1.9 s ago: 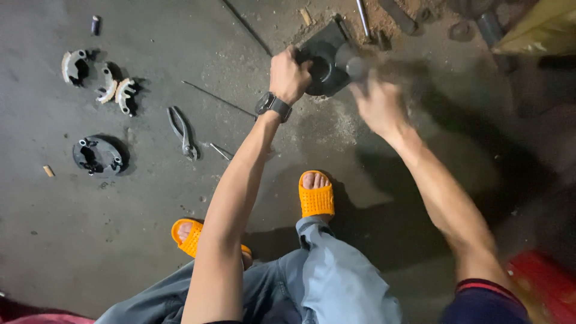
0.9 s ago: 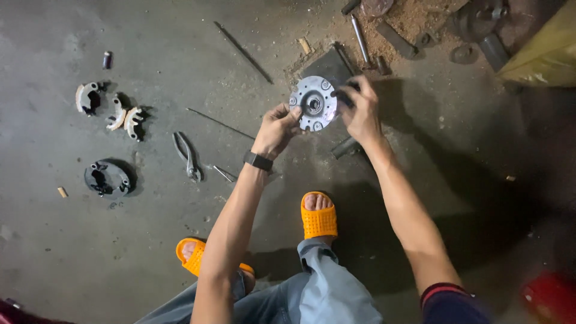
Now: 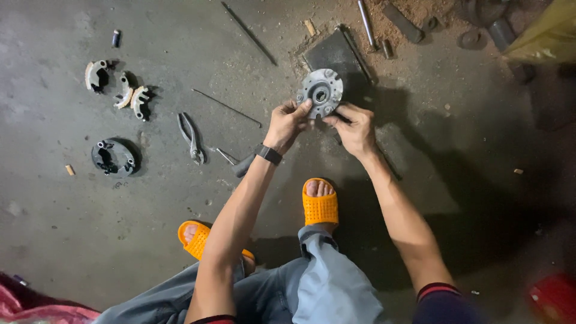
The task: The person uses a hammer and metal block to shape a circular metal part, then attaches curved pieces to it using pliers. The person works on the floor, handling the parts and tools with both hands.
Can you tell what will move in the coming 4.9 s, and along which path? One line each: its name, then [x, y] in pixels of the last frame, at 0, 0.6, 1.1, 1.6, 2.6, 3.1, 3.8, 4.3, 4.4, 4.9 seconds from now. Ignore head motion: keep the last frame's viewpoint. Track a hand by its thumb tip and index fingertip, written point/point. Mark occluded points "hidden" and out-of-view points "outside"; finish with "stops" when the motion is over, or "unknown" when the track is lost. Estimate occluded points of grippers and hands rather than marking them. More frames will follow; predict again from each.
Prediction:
dark metal hammer: [378, 153] [361, 138] [479, 109] [430, 127] [433, 91] [354, 135] [344, 137] [344, 137] [344, 137] [352, 140]
circular metal plate with hub: [320, 94] [324, 82] [324, 82] [320, 82] [321, 75] [323, 76] [320, 88] [315, 98] [318, 83] [326, 75]
left hand: [311, 103]/[307, 110] [324, 86]/[309, 81] [314, 75]/[306, 74] [310, 76]/[298, 76] [311, 69]/[301, 70] [313, 68]/[306, 73] [305, 95]/[305, 104] [305, 92]/[298, 92] [311, 79]/[301, 81] [317, 73]/[310, 71]
right hand: [320, 117]/[327, 119] [356, 157]/[368, 139] [428, 113]/[415, 111] [391, 122]/[386, 118] [389, 94]/[381, 117] [351, 151]/[362, 134] [330, 111]/[333, 104] [325, 112]/[329, 106] [336, 92]/[337, 80] [355, 158]/[365, 145]

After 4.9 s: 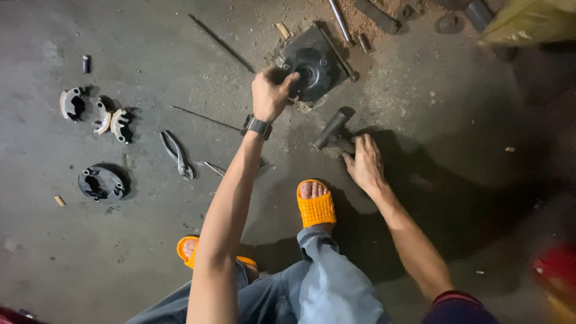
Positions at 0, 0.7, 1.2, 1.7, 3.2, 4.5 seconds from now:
dark metal hammer: [340, 138] [341, 75] [321, 85] [321, 85] [350, 131] [350, 131]
circular metal plate with hub: [306, 76] [300, 79] [298, 77] [302, 81] [255, 94] [139, 265]
left hand: [297, 74]/[290, 74] [291, 72]/[283, 64] [291, 72]/[282, 66] [294, 74]/[286, 63] [241, 99]/[233, 105] [151, 275]/[148, 276]
right hand: [346, 156]/[354, 141] [342, 94]/[351, 90] [331, 103]/[341, 96] [328, 105]/[339, 101] [316, 24]/[319, 10] [234, 271]/[233, 269]

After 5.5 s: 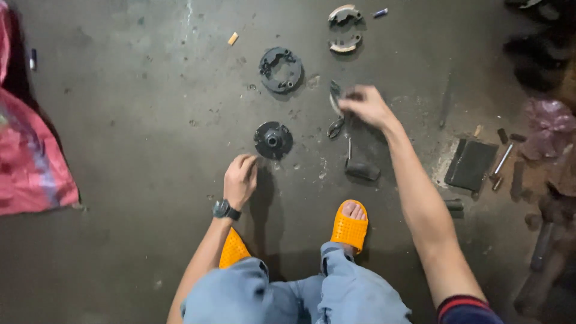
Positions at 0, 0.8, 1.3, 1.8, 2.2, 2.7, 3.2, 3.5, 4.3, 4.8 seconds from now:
curved clutch shoe: [336, 99] [286, 143] [294, 147] [283, 140] [286, 139] hidden hidden hidden [251, 127] [253, 132]
curved clutch shoe: [345, 44] [345, 44] [345, 44] [345, 44] [345, 44] [334, 47] [291, 147] [289, 155] [279, 172] [279, 172]
curved clutch shoe: [345, 14] [345, 14] [345, 14] [345, 14] [345, 14] [345, 14] [345, 14] [345, 14] [345, 14] [336, 67]
left hand: [255, 164]/[256, 157] [274, 147]/[268, 141] [273, 147]/[268, 143] [273, 145]/[269, 142] [273, 146]/[271, 141] [254, 153]/[266, 135] [270, 148]/[263, 141] [270, 148]/[263, 142] [274, 152]/[273, 137] [244, 138]/[248, 125]
right hand: [340, 104]/[345, 99] [285, 147]/[282, 131] [290, 152]/[292, 136] [282, 145]/[282, 129] [287, 145]/[285, 128] [341, 62]/[333, 37] [289, 155]/[283, 131] [290, 167]/[281, 143] [331, 69]/[335, 51] [337, 51]/[359, 66]

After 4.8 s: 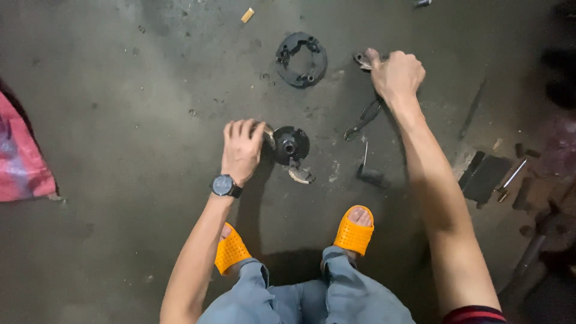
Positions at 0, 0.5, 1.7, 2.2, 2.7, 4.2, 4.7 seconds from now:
curved clutch shoe: [267, 134] [256, 145] [259, 140] stops
curved clutch shoe: [301, 174] [301, 174] [301, 174] [301, 174] [301, 174] [301, 174] [288, 184]
curved clutch shoe: [364, 62] [334, 126] [304, 148] [314, 146] [305, 143] [319, 150] [319, 150]
left hand: [256, 140]/[263, 125] [283, 162]/[280, 150] [288, 159]/[287, 148] [277, 81]/[267, 80] [272, 84]/[274, 84] [268, 145]/[265, 147] [272, 148]/[271, 147]
right hand: [371, 46]/[392, 65] [332, 125]/[331, 106] [307, 153]/[300, 140] [316, 77]/[326, 76] [302, 144]/[306, 144] unknown

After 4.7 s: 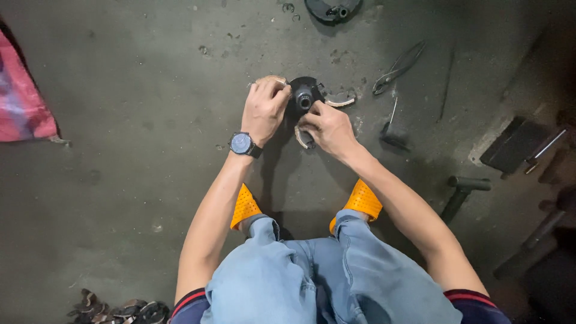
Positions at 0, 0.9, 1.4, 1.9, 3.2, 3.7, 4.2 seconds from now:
metal pliers: [398, 68] [398, 68] [398, 68] [477, 87] [301, 128] [307, 126] [316, 145]
left hand: [290, 92]/[290, 90] [286, 11]/[288, 5] [286, 4]/[286, 8] [266, 83]/[255, 78] [288, 123]/[286, 122] [294, 127]/[294, 126] [309, 156]/[308, 148]
right hand: [302, 125]/[303, 123] [330, 149]/[331, 134] [404, 90]/[393, 74] [458, 71]/[478, 63] [300, 142]/[310, 153] [311, 134]/[315, 148] [308, 155]/[314, 163]

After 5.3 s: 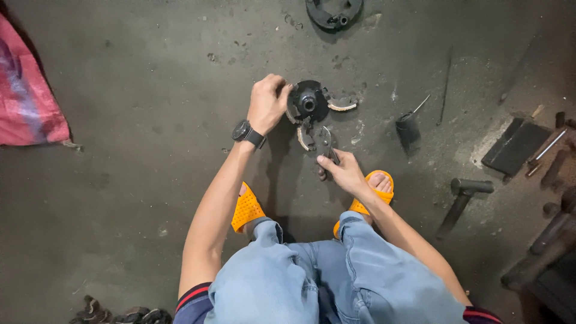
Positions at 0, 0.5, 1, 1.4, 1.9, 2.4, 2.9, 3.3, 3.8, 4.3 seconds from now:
metal pliers: [328, 150] [314, 125] [307, 93] [303, 98] [297, 92] stops
left hand: [289, 85]/[287, 88] [290, 85]/[288, 87] [288, 81]/[285, 85] [285, 91]/[286, 82] stops
right hand: [317, 157]/[320, 166] [311, 128]/[312, 147] [308, 98]/[310, 108] [302, 94]/[306, 106] [295, 88]/[302, 104] [291, 88]/[299, 100] [292, 90]/[302, 101] [283, 94]/[297, 103] [289, 91]/[300, 101] [291, 87]/[302, 102]

